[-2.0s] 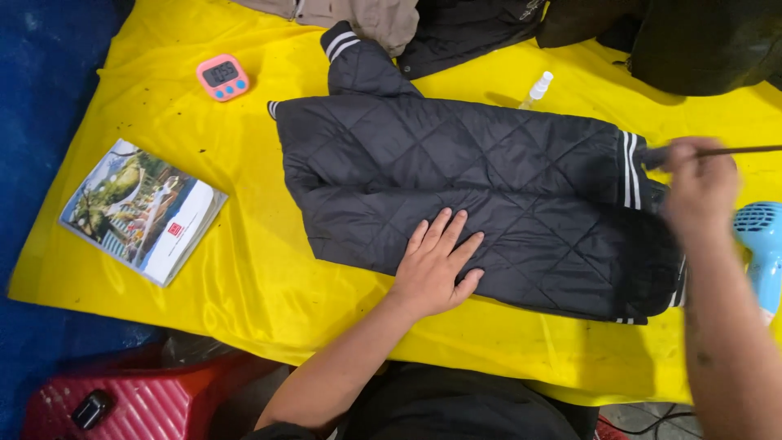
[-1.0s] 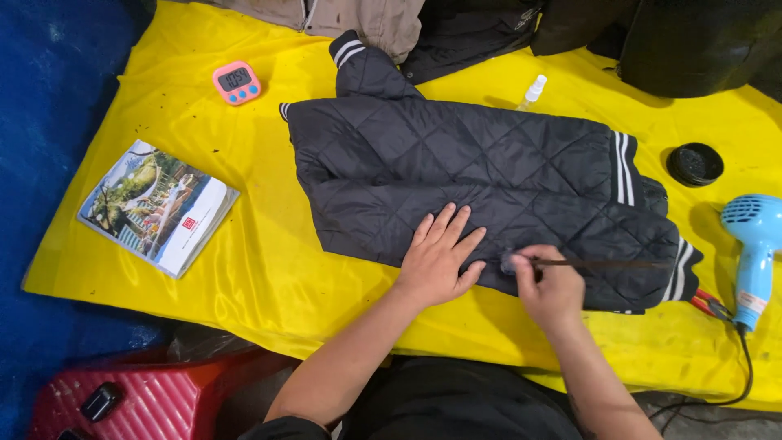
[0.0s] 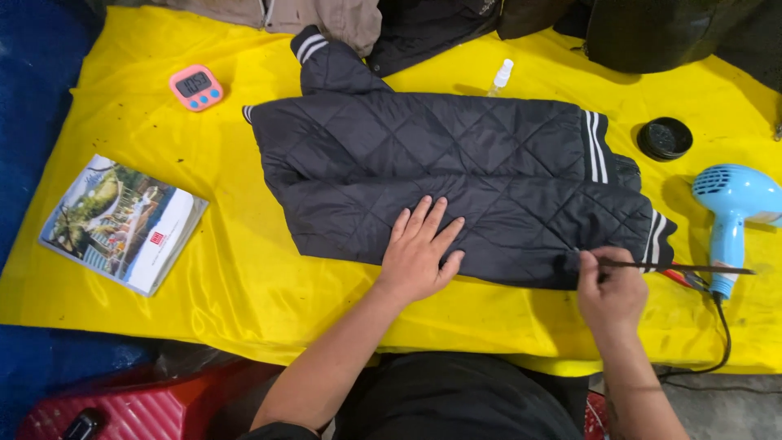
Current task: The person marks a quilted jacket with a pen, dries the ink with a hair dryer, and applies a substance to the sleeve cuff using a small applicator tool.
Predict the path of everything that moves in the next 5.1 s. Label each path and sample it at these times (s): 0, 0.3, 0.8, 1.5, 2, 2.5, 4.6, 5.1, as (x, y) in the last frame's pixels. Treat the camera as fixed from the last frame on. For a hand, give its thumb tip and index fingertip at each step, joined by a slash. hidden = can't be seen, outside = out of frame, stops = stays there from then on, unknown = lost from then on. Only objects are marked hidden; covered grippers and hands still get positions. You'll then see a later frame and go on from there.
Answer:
applicator stick with gray cloth tip: (660, 266) (519, 267) (649, 263) (668, 275) (650, 263) hidden (604, 176) (604, 176)
light blue hair dryer: (733, 210) (733, 210) (733, 210) (733, 210) (733, 210) (733, 210) (716, 240) (699, 274)
left hand: (459, 253)/(462, 221) (449, 249)/(462, 220) (451, 250)/(465, 218) (454, 251)/(463, 222) (456, 253)/(462, 221) (449, 220)/(443, 179) (534, 250)/(521, 200) (556, 269)/(549, 213)
right hand: (583, 255)/(590, 257) (472, 258)/(476, 255) (568, 254)/(570, 255) (602, 257)/(607, 260) (595, 255)/(597, 257) (647, 209)/(631, 216) (706, 312)/(688, 306) (656, 331)/(665, 322)

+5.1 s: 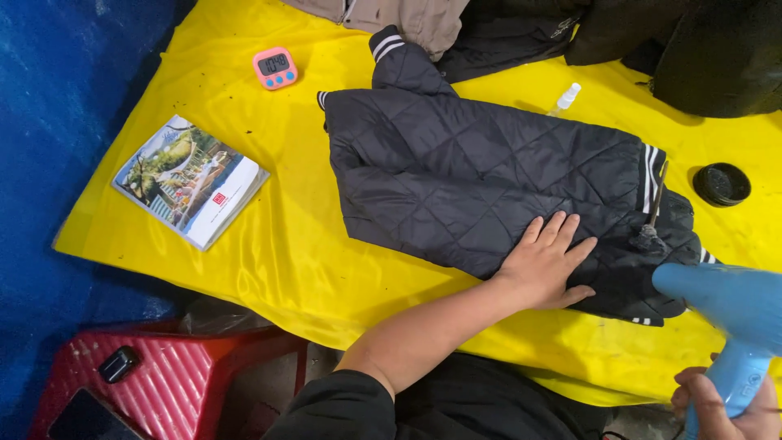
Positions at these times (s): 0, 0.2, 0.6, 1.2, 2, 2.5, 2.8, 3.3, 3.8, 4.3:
light blue hair dryer: (745, 318) (674, 312) (740, 319) (634, 291) (746, 297) (716, 284) (669, 275) (626, 251) (619, 279) (555, 297)
left hand: (593, 292)/(594, 237) (592, 291)/(594, 236) (569, 291)/(573, 241) (394, 211)/(349, 180) (542, 329)/(554, 287) (538, 328)/(551, 288) (536, 327)/(550, 289) (442, 224)/(421, 182) (451, 238)/(445, 201) (438, 238)/(431, 202)
right hand: (689, 370)/(699, 364) (637, 383)/(642, 351) (706, 384)/(692, 347) (619, 368)/(603, 337) (685, 350)/(682, 321) (669, 344)/(667, 312) (642, 343)/(624, 305) (605, 314)/(591, 287) (598, 344)/(590, 323) (563, 361)/(543, 341)

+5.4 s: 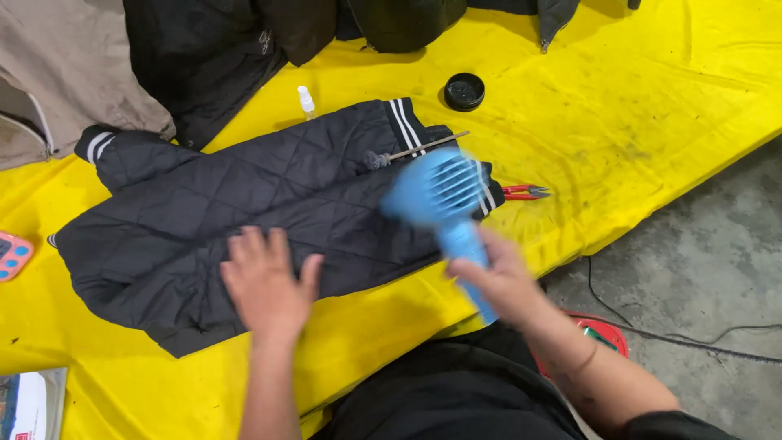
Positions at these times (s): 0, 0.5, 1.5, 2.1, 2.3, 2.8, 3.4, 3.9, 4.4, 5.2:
black quilted jacket with striped cuffs: (275, 220) (275, 220) (275, 220) (275, 220) (275, 220) (275, 220) (275, 220) (283, 218) (243, 221) (244, 232)
light blue hair dryer: (442, 203) (459, 208) (421, 255) (481, 249) (521, 196) (458, 251) (566, 143) (553, 138) stops
red thread snips: (525, 192) (525, 192) (525, 192) (525, 192) (525, 192) (525, 192) (525, 192) (525, 192) (525, 192) (511, 207)
left hand: (322, 261)/(284, 233) (386, 288)/(360, 247) (383, 292)/(355, 251) (353, 292)/(320, 256) (352, 292)/(332, 260) (353, 292)/(332, 261) (421, 268)/(403, 223) (365, 227)/(372, 208) (137, 297)/(160, 247) (15, 386)/(19, 309)
right hand: (444, 266)/(444, 248) (458, 283)/(459, 246) (450, 317)/(449, 300) (506, 306)/(500, 289) (529, 261)/(534, 242) (473, 316)/(475, 298) (547, 188)/(574, 185) (531, 177)/(557, 160) (510, 193)/(527, 170) (490, 196)/(503, 200)

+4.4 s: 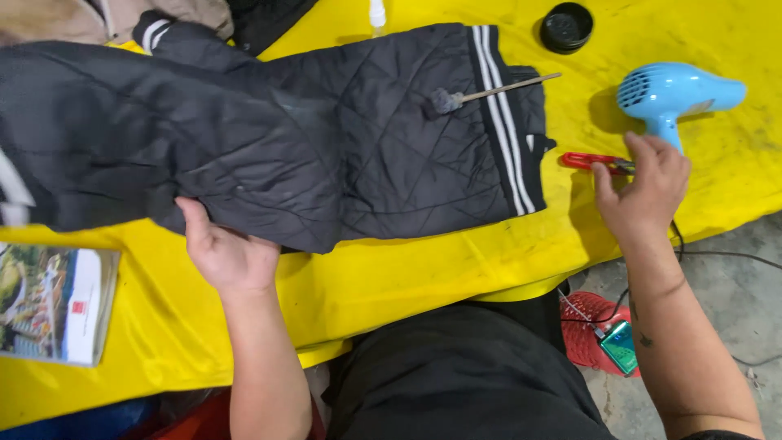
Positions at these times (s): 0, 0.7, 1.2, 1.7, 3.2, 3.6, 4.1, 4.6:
black quilted jacket with striped cuffs: (293, 141) (293, 154) (322, 148) (304, 156) (318, 138) (315, 138) (315, 135) (311, 132)
red thread snips: (596, 163) (591, 178) (588, 159) (622, 188) (464, 163) (469, 150) (459, 91) (453, 114)
left hand: (182, 202)/(208, 154) (61, 270)/(71, 192) (357, 203)/(379, 185) (425, 200)/(399, 162) (437, 166)/(414, 137) (441, 154)/(433, 151) (386, 116)/(392, 125) (372, 109)/(378, 121)
right hand: (596, 162)/(627, 137) (569, 161)/(583, 168) (575, 170)/(602, 139) (600, 182)/(624, 150) (442, 153)/(444, 128) (450, 140)/(448, 120) (434, 83)/(437, 80) (423, 117)/(428, 104)

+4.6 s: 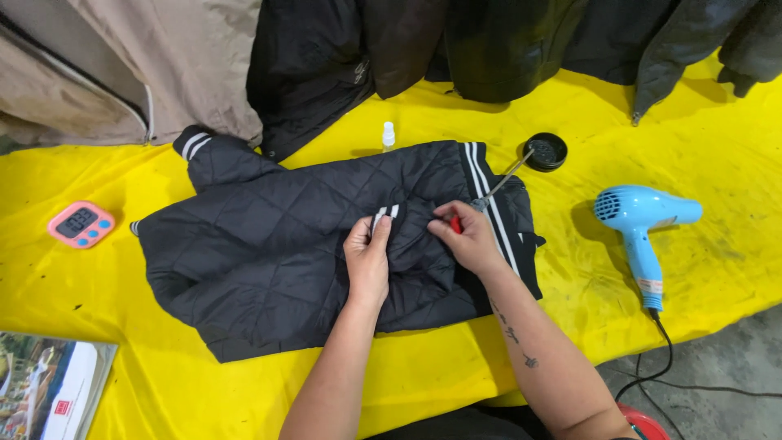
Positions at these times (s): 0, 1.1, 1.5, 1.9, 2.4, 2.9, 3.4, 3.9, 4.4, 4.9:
red thread snips: (456, 224) (408, 268) (466, 238) (442, 241) (449, 249) (447, 235) (449, 234) (447, 242) stops
left hand: (385, 218)/(389, 227) (353, 214)/(352, 218) (403, 229)/(395, 234) (412, 247)/(416, 232) (407, 230)/(399, 210) (413, 248)/(404, 205) (408, 237)/(395, 208) (423, 244)/(408, 229) (423, 252)/(415, 225) (391, 246)/(395, 248)
right hand: (429, 225)/(434, 213) (384, 275)/(397, 256) (441, 230)/(439, 227) (411, 242)/(426, 227) (436, 224)/(437, 219) (413, 238)/(424, 222) (425, 229)/(423, 229) (427, 229)/(425, 234) (428, 228)/(430, 222) (419, 242)/(426, 232)

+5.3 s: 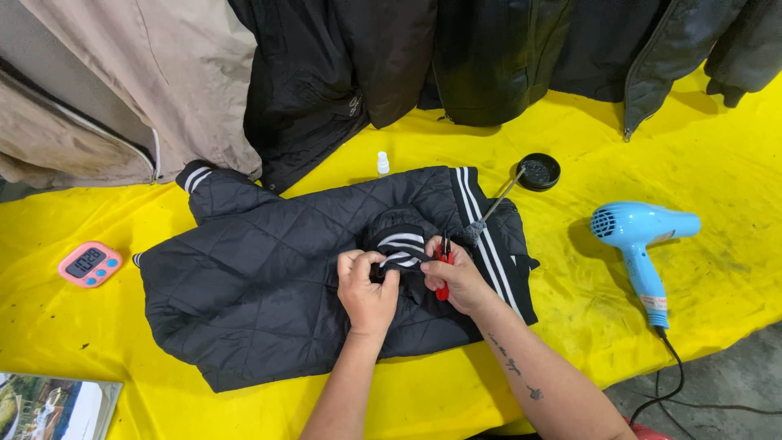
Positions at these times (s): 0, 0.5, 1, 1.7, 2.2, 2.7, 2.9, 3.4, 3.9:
red thread snips: (444, 265) (445, 261) (451, 263) (454, 252) (445, 265) (457, 253) (460, 256) (471, 246) (462, 252)
left hand: (392, 266)/(382, 263) (398, 259)/(399, 246) (399, 254)/(384, 239) (417, 262)/(413, 244) (394, 256)/(382, 230) (398, 251)/(400, 246) (398, 255)/(399, 253) (407, 250)/(403, 257) (389, 245)/(392, 236)
right hand: (418, 268)/(426, 257) (419, 262)/(428, 255) (423, 257)/(431, 247) (416, 253)/(450, 220) (425, 255)/(422, 250) (441, 235)/(438, 243) (435, 244)/(434, 246) (457, 229)/(457, 237) (445, 238)/(446, 236)

